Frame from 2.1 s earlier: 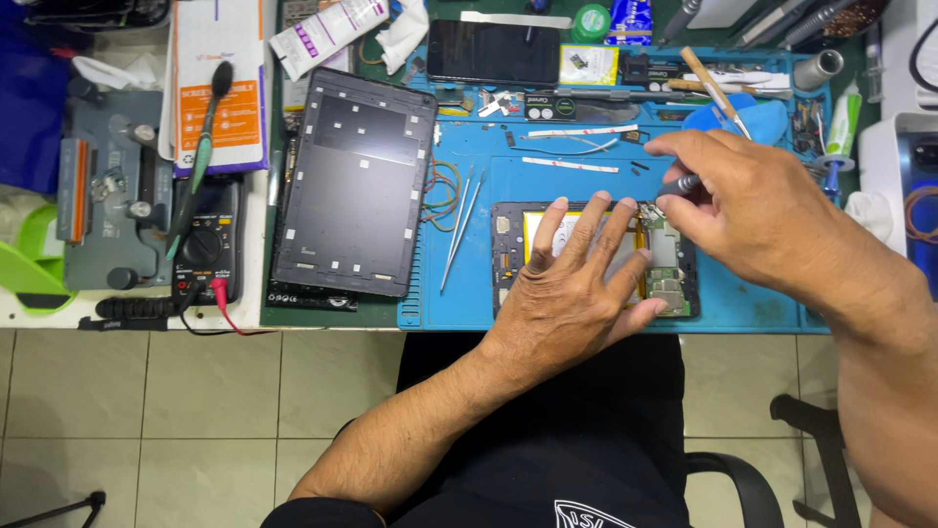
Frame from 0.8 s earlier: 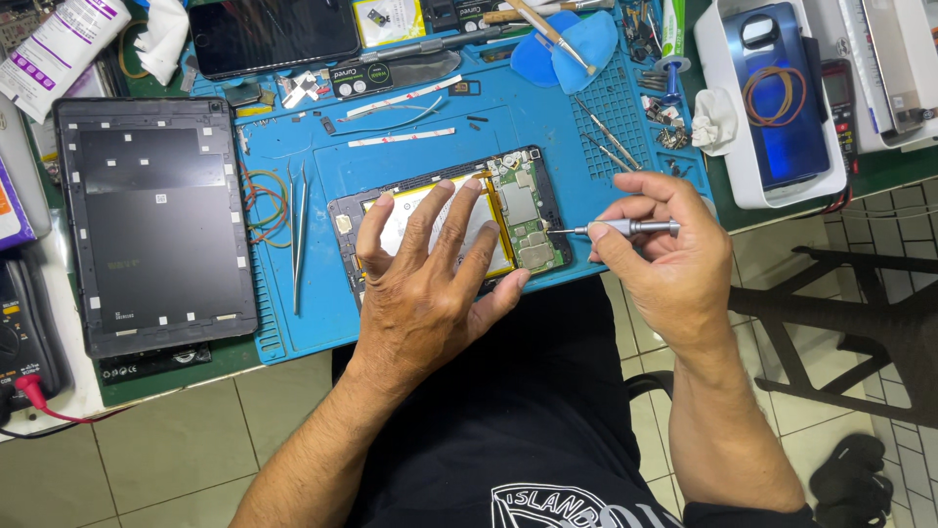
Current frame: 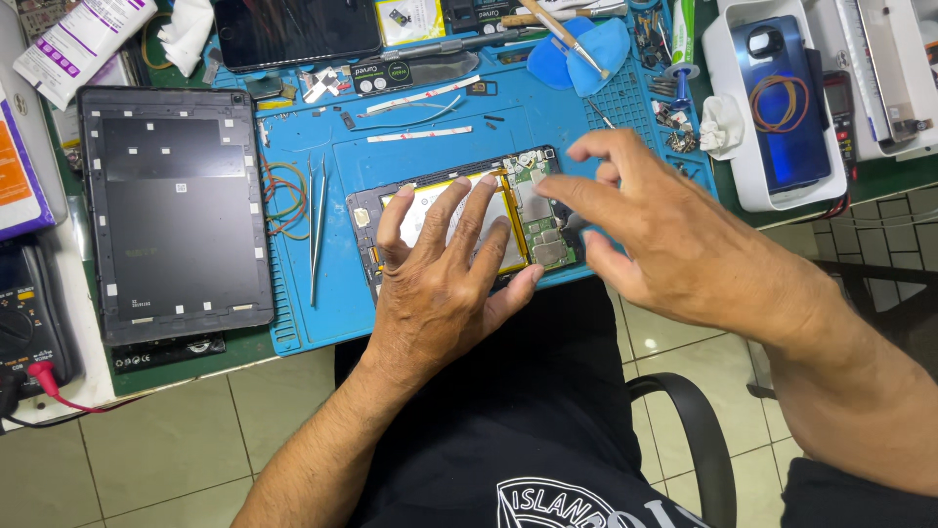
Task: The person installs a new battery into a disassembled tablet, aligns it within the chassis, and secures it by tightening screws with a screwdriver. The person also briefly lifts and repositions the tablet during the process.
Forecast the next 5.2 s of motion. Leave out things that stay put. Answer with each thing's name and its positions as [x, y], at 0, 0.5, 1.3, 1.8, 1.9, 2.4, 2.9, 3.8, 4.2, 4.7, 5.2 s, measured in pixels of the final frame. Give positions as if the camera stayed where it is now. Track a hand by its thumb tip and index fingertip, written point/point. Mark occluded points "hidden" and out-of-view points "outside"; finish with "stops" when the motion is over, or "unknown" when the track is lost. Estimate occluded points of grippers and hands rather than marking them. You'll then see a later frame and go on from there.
silver precision screwdriver: [575, 221] [591, 217] [574, 169] [568, 166] [567, 164] [538, 155] hidden hidden [530, 144] stops
right hand: [596, 232]/[544, 191] [592, 230]/[568, 188] [559, 174]/[562, 161] [553, 166]/[556, 159] [553, 166]/[555, 160] [511, 166]/[524, 145] [503, 146]/[544, 150] [495, 145]/[534, 151] [524, 162]/[492, 115] [509, 172]/[487, 126] [515, 168]/[501, 133]

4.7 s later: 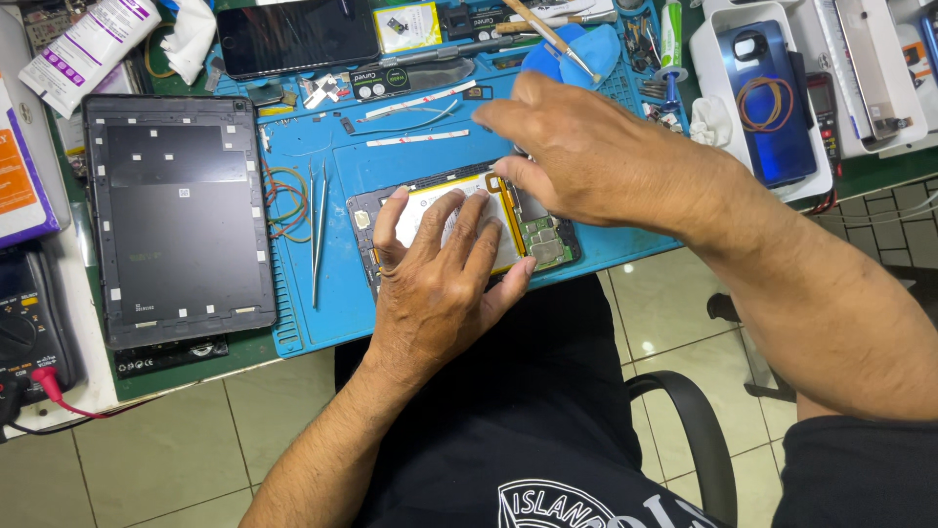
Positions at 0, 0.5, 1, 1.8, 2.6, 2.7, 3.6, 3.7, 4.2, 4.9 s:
opened tablet with battery: [463, 226] [464, 230] [465, 226] [479, 225] [479, 227] [479, 227] [476, 232] [475, 234] [459, 227] [367, 246]
silver precision screwdriver: [526, 149] [528, 152] [662, 181] [639, 207] [644, 209] [643, 208] [644, 214] [646, 215] [649, 212] [614, 194]
left hand: [531, 248]/[491, 223] [528, 250]/[489, 231] [488, 232]/[469, 220] [484, 284]/[430, 168] [479, 288]/[433, 168] [482, 291]/[440, 168] [478, 258]/[426, 190] [463, 226]/[422, 187] [431, 186]/[418, 180] [314, 212]/[309, 208]
right hand: [505, 175]/[482, 131] [511, 171]/[496, 138] [644, 186]/[649, 166] [622, 214]/[632, 204] [627, 215]/[637, 205] [627, 216]/[635, 206] [625, 216]/[634, 207] [625, 216]/[635, 205] [627, 216]/[636, 204] [601, 126]/[617, 96]

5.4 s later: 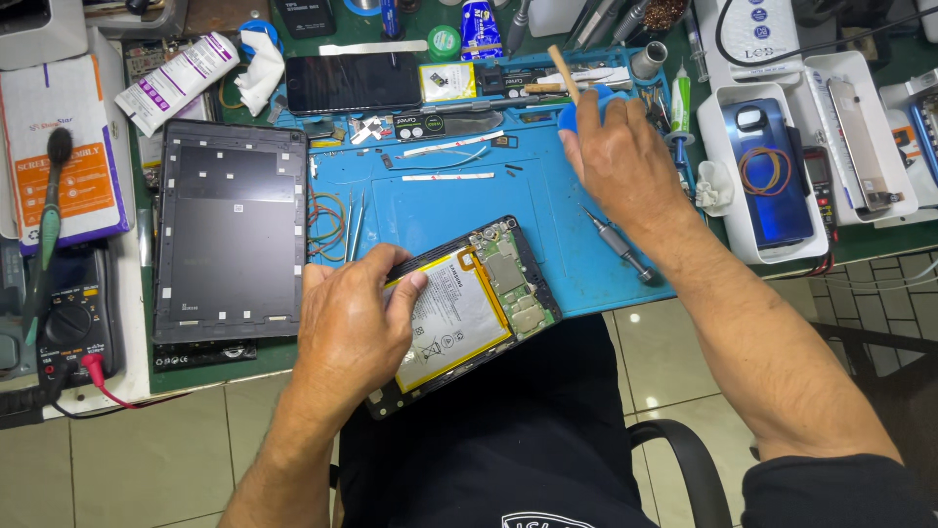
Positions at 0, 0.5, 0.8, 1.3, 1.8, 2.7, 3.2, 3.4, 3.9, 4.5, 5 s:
opened tablet with battery: [446, 315] [444, 317] [445, 317] [452, 308] [470, 272] [489, 264] [500, 249] [487, 260] stops
silver precision screwdriver: [619, 246] [619, 246] [619, 246] [619, 246] [619, 246] [642, 197] [650, 193] [634, 196] [634, 214] stops
wooden-handled brush: [566, 76] [569, 45] [560, 36] [551, 65] [574, 72] stops
blue plastic pry picks: [583, 111] [573, 99] [568, 91] [558, 79] [586, 77] stops
left hand: [417, 276]/[410, 272] [422, 280]/[412, 274] [422, 281]/[413, 273] [429, 268]/[418, 264] [455, 229]/[449, 230] [485, 238]/[468, 204] [470, 241]/[462, 217] [459, 264]/[448, 266] [378, 286]/[407, 312] [268, 329]/[373, 294] [351, 350]/[404, 311]
right hand: [563, 134]/[591, 94] [591, 93]/[594, 55] [582, 70]/[591, 57] [546, 101]/[557, 68] [664, 51]/[654, 36] [631, 221]/[635, 203] [639, 223]/[643, 211] [627, 222]/[638, 209] [636, 220]/[651, 205] [638, 210]/[647, 204] [625, 219]/[647, 202]

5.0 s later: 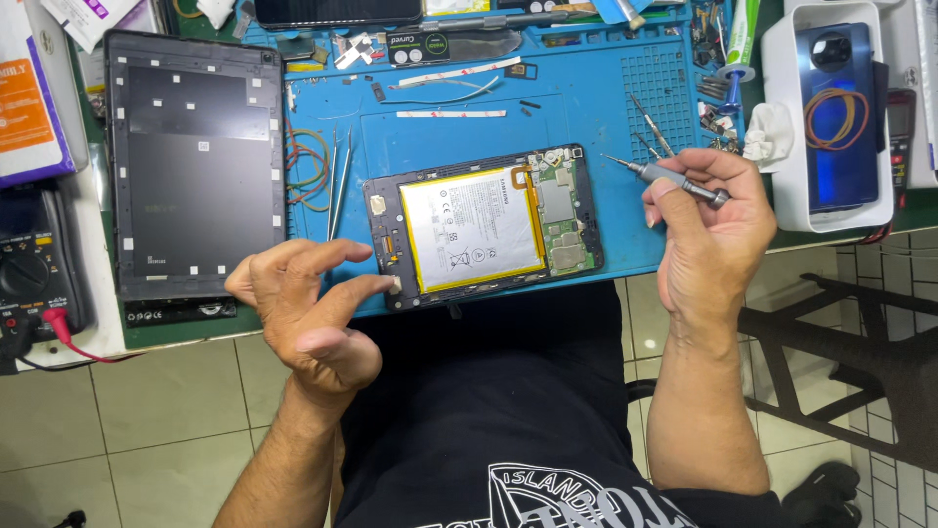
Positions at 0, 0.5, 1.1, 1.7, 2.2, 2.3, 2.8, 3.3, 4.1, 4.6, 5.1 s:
silver precision screwdriver: [670, 179] [669, 177] [675, 174] [683, 163] [667, 164] [668, 164] [667, 163] [666, 164] [664, 171] [668, 171] [657, 168]
left hand: [321, 344]/[393, 283] [284, 341]/[374, 293] [240, 341]/[363, 300] [237, 344]/[361, 302] [241, 342]/[365, 300] [241, 343]/[365, 299] [241, 342]/[365, 300] [245, 343]/[364, 301] [259, 343]/[373, 303] [257, 348]/[370, 300] [262, 337]/[371, 302]
right hand: [657, 180]/[686, 161] [663, 174]/[694, 142] [668, 170]/[694, 143] [664, 169]/[702, 135] [657, 158]/[683, 132] [656, 157]/[682, 132] [656, 155]/[680, 129] [653, 158]/[678, 130] [655, 168]/[679, 138] [658, 166]/[686, 136] [649, 164]/[677, 132]

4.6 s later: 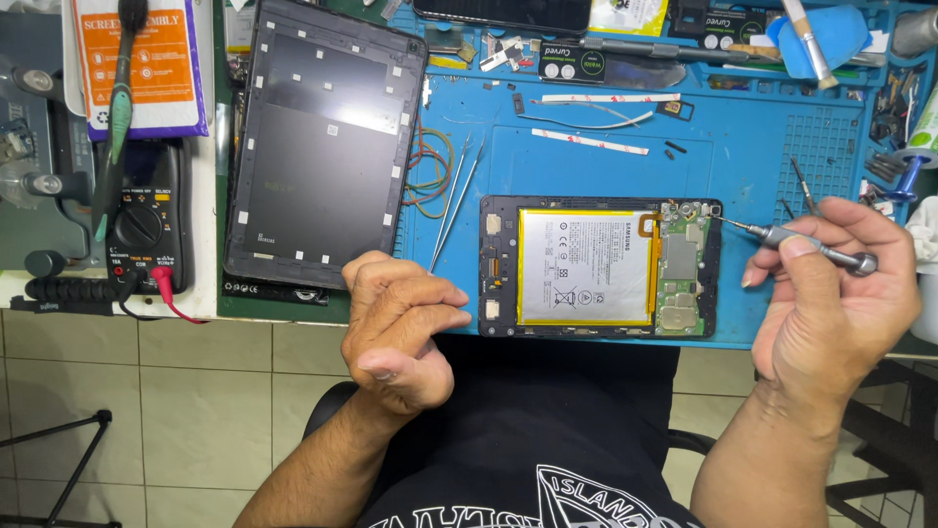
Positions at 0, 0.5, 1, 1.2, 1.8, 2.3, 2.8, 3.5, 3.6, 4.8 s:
silver precision screwdriver: [799, 243] [789, 239] [798, 276] [785, 277] [782, 274] [722, 258] [735, 254] [735, 219] [687, 202] [583, 183]
left hand: [378, 370]/[466, 321] [381, 358]/[463, 321] [382, 356]/[461, 317] [385, 352]/[463, 315] [381, 357]/[462, 317] [380, 349]/[461, 316] [378, 347]/[457, 314] [390, 347]/[453, 315] [391, 342]/[452, 313] [388, 340]/[444, 310]
right hand: [789, 235]/[829, 209] [783, 233]/[822, 204] [791, 257]/[851, 220] [771, 257]/[835, 224] [761, 254]/[809, 220] [707, 274]/[707, 215] [721, 266]/[727, 211] [700, 222]/[725, 180] [653, 203]/[681, 160] [560, 192]/[562, 150]

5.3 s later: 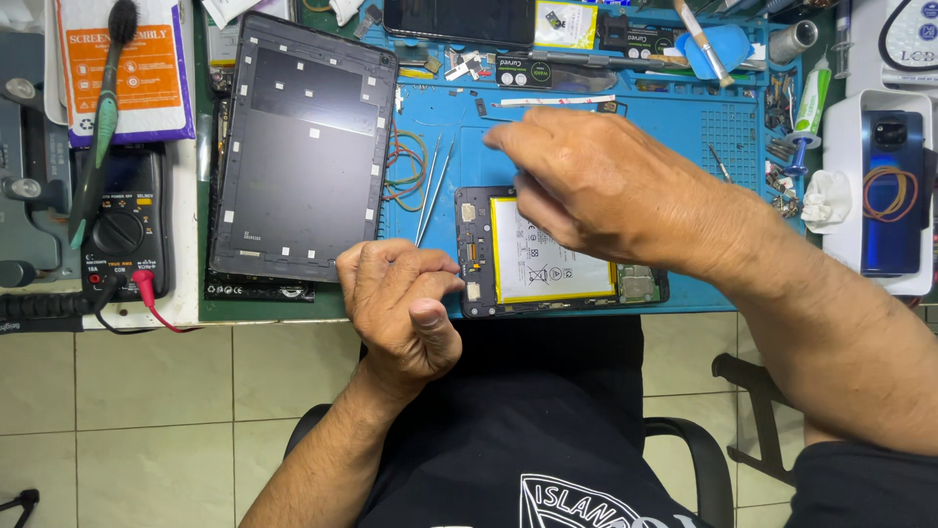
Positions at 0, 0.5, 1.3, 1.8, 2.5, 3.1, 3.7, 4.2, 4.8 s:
silver precision screwdriver: hidden hidden hidden hidden [735, 149] [648, 143] [625, 139] [715, 251] [706, 269]
left hand: [426, 306]/[458, 292] [443, 313]/[471, 279] [403, 319]/[455, 275] [416, 317]/[458, 277] [423, 318]/[457, 282] [424, 313]/[455, 282] stops
right hand: [520, 187]/[496, 150] [509, 162]/[554, 165] [502, 166]/[539, 165] [495, 182]/[532, 168] [708, 141]/[729, 132] [619, 144]/[631, 130] [598, 141]/[609, 125] [696, 243]/[711, 234] [687, 263]/[705, 258]

